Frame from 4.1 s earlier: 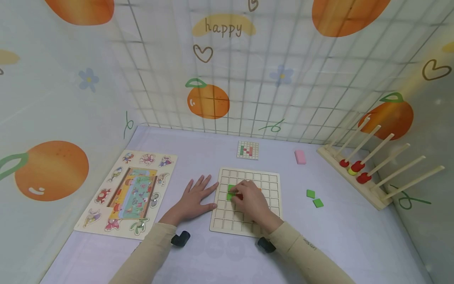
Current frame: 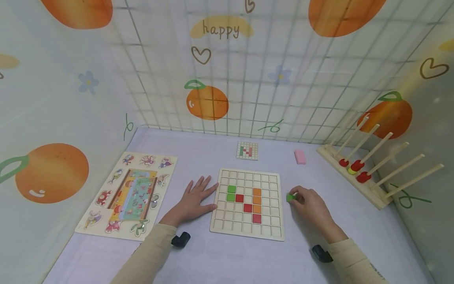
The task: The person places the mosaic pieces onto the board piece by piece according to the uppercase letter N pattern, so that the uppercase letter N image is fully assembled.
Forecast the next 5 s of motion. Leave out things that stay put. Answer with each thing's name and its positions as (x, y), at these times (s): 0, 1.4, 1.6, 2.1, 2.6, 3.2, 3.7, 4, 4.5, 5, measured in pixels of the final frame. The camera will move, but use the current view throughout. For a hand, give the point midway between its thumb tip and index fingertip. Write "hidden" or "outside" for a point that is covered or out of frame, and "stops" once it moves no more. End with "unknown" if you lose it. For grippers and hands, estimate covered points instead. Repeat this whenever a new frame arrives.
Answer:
green square mosaic tile: (290, 197) (275, 196) (269, 197) (254, 200) (243, 202) (233, 205) (229, 205) stops
right hand: (289, 198) (275, 195) (268, 196) (254, 199) (242, 202) (232, 205) (228, 206) stops

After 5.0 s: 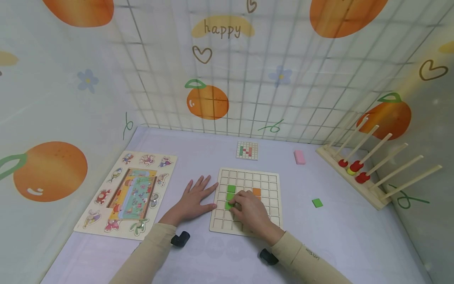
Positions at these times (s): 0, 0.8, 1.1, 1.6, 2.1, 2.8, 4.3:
green square mosaic tile: (317, 203) (317, 203) (317, 203) (317, 203) (318, 202) (320, 202) (288, 202)
right hand: (228, 207) (234, 204) (244, 204) (266, 201) (293, 199) (311, 200) (287, 201)

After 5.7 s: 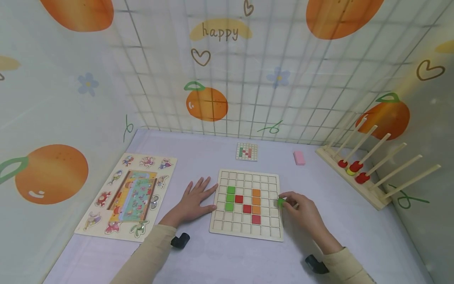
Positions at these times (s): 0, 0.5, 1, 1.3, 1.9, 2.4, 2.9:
green square mosaic tile: (280, 202) (265, 206) (248, 209) (238, 211) (228, 215) (227, 216) hidden
right hand: (280, 200) (265, 204) (246, 209) (237, 211) (227, 214) (227, 216) unknown

